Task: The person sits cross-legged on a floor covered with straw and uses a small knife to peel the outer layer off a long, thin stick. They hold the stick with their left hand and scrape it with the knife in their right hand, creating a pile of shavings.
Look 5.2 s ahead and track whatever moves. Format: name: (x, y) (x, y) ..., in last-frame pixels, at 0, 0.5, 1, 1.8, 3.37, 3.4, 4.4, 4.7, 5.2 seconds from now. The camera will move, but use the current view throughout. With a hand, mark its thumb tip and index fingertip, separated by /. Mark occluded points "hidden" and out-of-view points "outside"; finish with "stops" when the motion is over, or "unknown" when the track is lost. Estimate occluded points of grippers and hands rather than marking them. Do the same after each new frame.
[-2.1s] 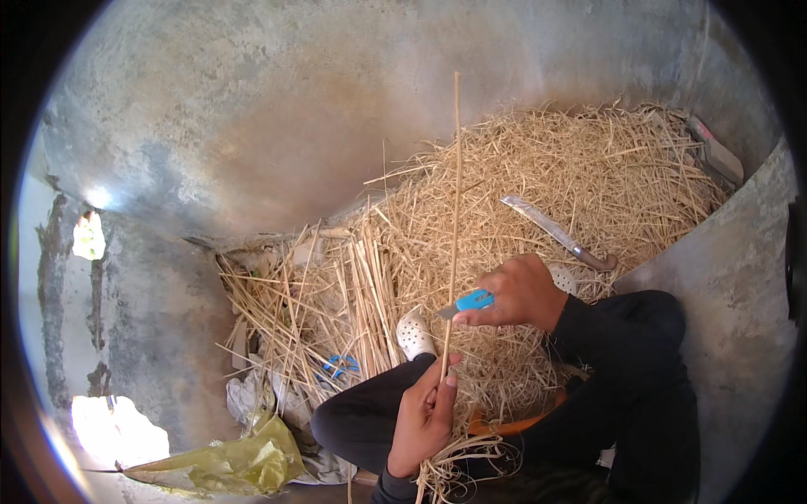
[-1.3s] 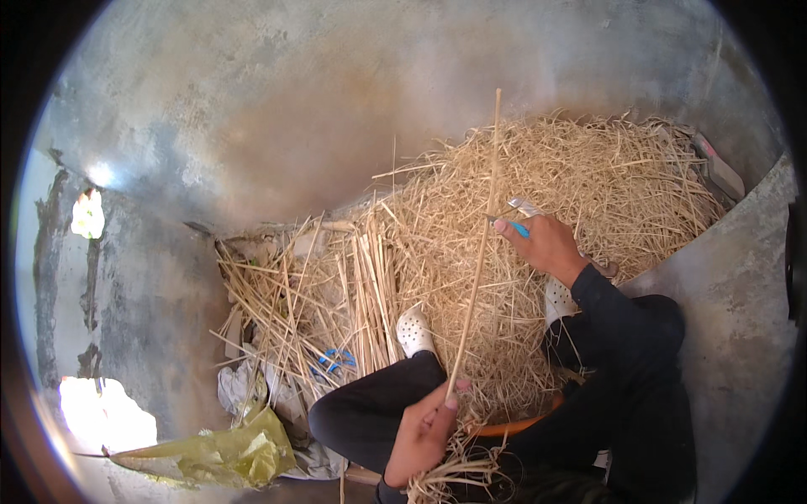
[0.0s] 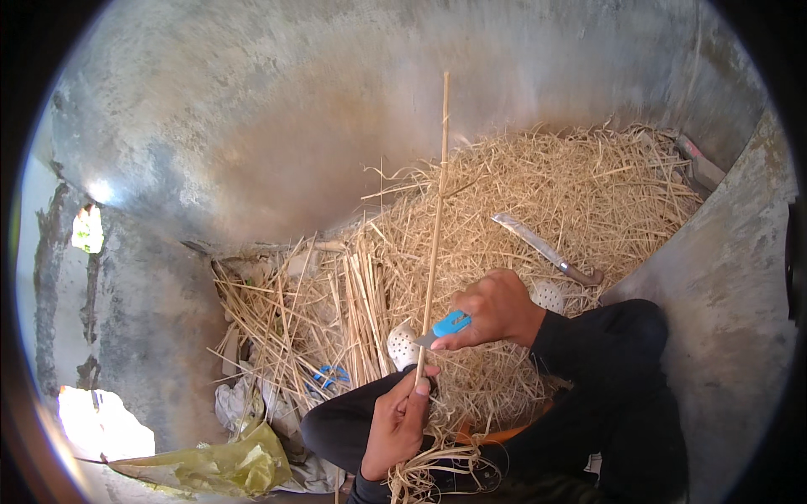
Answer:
long thin wooden stick: (430, 290) (446, 275) (457, 294) (439, 311) (431, 305) (431, 301) (453, 307) (449, 294) (457, 314)
small blue utility knife: (453, 324) (468, 306) (484, 280) (461, 340) (450, 336) (453, 328) (476, 287) (471, 300) (489, 238)
left hand: (425, 384)/(438, 373) (424, 391)/(444, 376) (442, 393)/(448, 376) (433, 417)/(439, 401) (424, 380)/(444, 370) (425, 378)/(444, 368) (448, 386)/(456, 369) (448, 397)/(456, 379) (452, 421)/(459, 399)
right hand: (438, 353)/(474, 314) (447, 321)/(483, 311) (458, 305)/(495, 298) (448, 349)/(487, 330) (438, 355)/(483, 333) (439, 353)/(483, 329) (460, 312)/(501, 297) (456, 312)/(491, 298) (475, 243)/(515, 240)

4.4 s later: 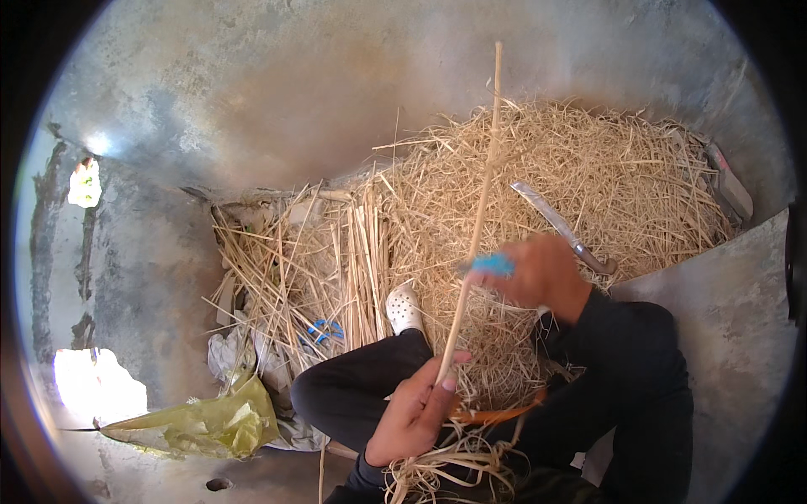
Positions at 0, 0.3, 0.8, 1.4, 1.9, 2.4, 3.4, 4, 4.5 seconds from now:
long thin wooden stick: (465, 285) (463, 271) (470, 294) (427, 206) (483, 205) (459, 262) (465, 277) (486, 300) (463, 263)
small blue utility knife: (493, 265) (485, 278) (511, 211) (490, 250) (506, 251) (478, 303) (504, 235) (531, 204) (490, 282)
left hand: (451, 373)/(461, 353) (450, 385)/(460, 364) (450, 410)/(461, 386) (461, 319)/(476, 304) (471, 305)/(485, 303) (452, 344)/(444, 354) (447, 371)/(442, 377) (453, 392)/(459, 389) (448, 362)/(449, 363)
right hand: (472, 292)/(516, 278) (469, 291)/(505, 277) (497, 216)/(538, 217) (461, 264)/(463, 277) (473, 270)/(489, 271) (462, 309)/(514, 289) (475, 265)/(522, 262) (507, 207)/(547, 229) (465, 310)/(514, 286)

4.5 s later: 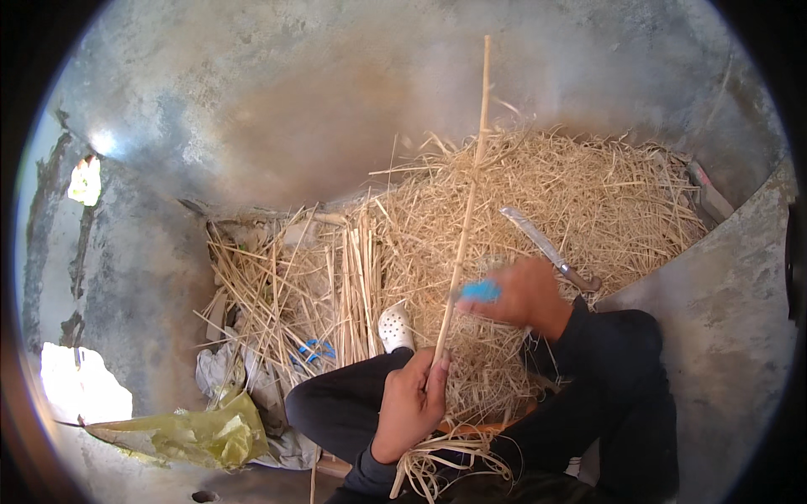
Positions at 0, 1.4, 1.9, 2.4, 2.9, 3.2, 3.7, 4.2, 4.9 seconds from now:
long thin wooden stick: (456, 272) (466, 260) (461, 268) (460, 270) (464, 271) (460, 277) (439, 266) (452, 272) (463, 282)
small blue utility knife: (480, 291) (476, 295) (485, 272) (468, 312) (476, 301) (475, 286) (478, 302) (486, 269) (503, 223)
left hand: (444, 364)/(444, 366) (445, 364)/(441, 337) (437, 371)/(436, 341) (441, 382)/(438, 355) (439, 376)/(438, 350) (434, 388)/(433, 365) (431, 369)/(432, 348) (442, 364)/(444, 339) (454, 370)/(459, 351)
right hand: (458, 315)/(502, 295) (465, 312)/(506, 293) (464, 308)/(505, 284) (456, 331)/(495, 306) (466, 303)/(507, 288) (466, 288)/(504, 277) (461, 311)/(507, 299) (465, 301)/(509, 285) (486, 231)/(530, 231)

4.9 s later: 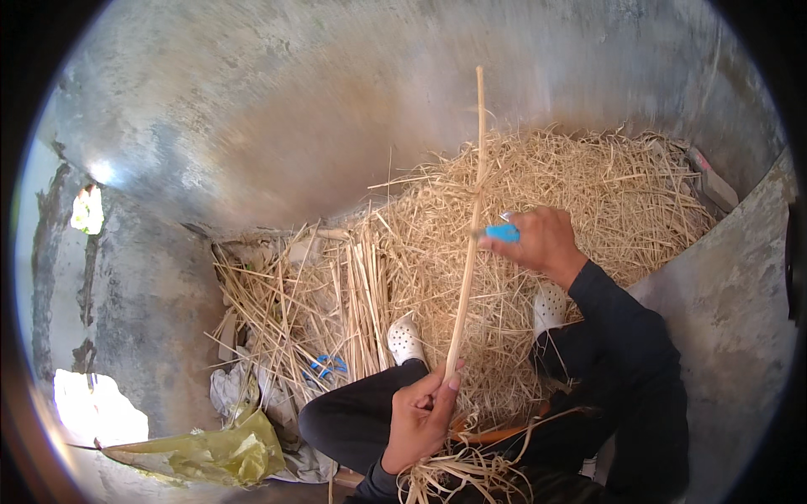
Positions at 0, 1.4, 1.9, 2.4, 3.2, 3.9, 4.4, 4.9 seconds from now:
long thin wooden stick: (464, 297) (461, 274) (472, 280) (468, 280) (472, 290) (462, 295) (458, 292) (456, 299)
small blue utility knife: (502, 233) (485, 302) (506, 264) (485, 317) (502, 268) (492, 268) (472, 326) (467, 342)
left hand: (459, 384)/(464, 366) (448, 382)/(458, 364) (455, 387)/(463, 371) (457, 382)/(463, 366) (456, 393)/(460, 372) (450, 388)/(449, 374) (446, 395)/(445, 391) (444, 389)/(444, 372)
right hand: (485, 243)/(530, 239) (466, 328)/(509, 305) (485, 285)/(519, 278) (469, 333)/(508, 306) (481, 287)/(510, 283) (469, 299)/(510, 289) (459, 329)/(502, 308) (457, 355)/(503, 329)

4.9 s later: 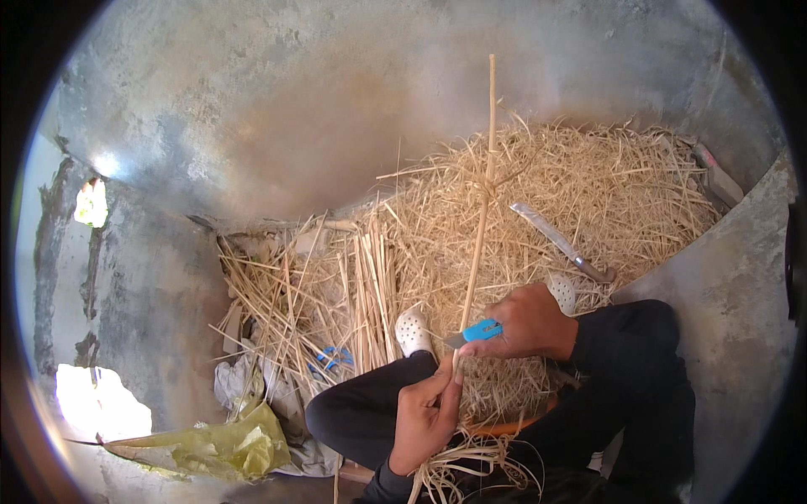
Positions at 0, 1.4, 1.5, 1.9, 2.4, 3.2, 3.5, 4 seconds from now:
long thin wooden stick: (472, 285) (477, 284) (490, 304) (492, 308) (473, 278) (474, 287) (474, 283) (476, 278)
small blue utility knife: (482, 330) (497, 282) (524, 227) (535, 216) (505, 271) (495, 281) (509, 264) (490, 308)
left hand: (458, 377)/(458, 361) (462, 395)/(458, 372) (465, 401)/(461, 378) (463, 403)/(462, 383) (457, 376)/(454, 355) (460, 387)/(458, 374) (456, 387)/(454, 370) (454, 396)/(451, 378)
right hand: (472, 343)/(517, 317) (483, 291)/(525, 281) (496, 247)/(539, 254) (507, 237)/(550, 248) (483, 303)/(525, 291) (481, 301)/(520, 288) (486, 296)/(525, 286) (476, 323)/(517, 304)

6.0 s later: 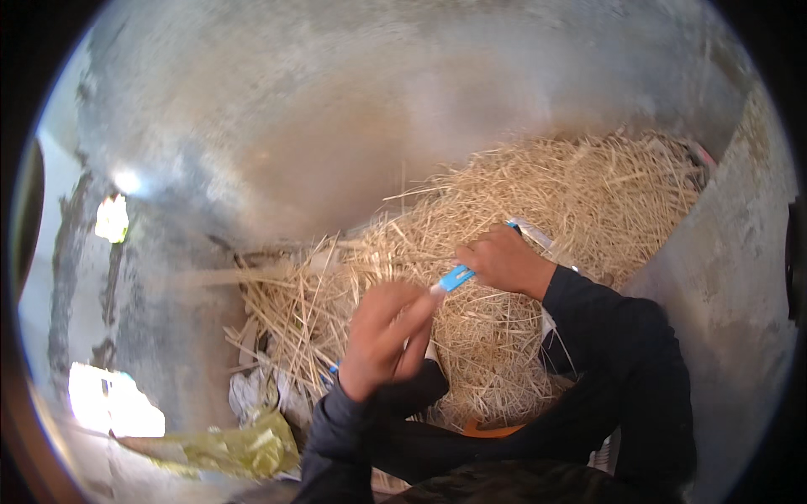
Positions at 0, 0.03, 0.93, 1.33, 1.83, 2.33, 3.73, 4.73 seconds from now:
long thin wooden stick: (410, 267) (446, 259) (440, 288) (454, 296) (466, 309) (487, 315) (462, 307) (453, 302)
small blue utility knife: (458, 276) (460, 283) (471, 293) (473, 303) (496, 238) (526, 185) (498, 225) (472, 299)
left hand: (425, 319)/(431, 288) (431, 303)/(431, 274) (443, 344)/(464, 365) (459, 369)/(467, 382) (469, 389)/(463, 395) (478, 400)/(478, 409) (458, 386)/(448, 348) (452, 381)/(443, 348)
right hand: (471, 266)/(474, 263) (471, 267)/(474, 265) (456, 315)/(495, 288) (462, 317)/(502, 293) (477, 252)/(515, 239) (505, 189)/(543, 199) (478, 243)/(515, 240) (461, 308)/(503, 287)

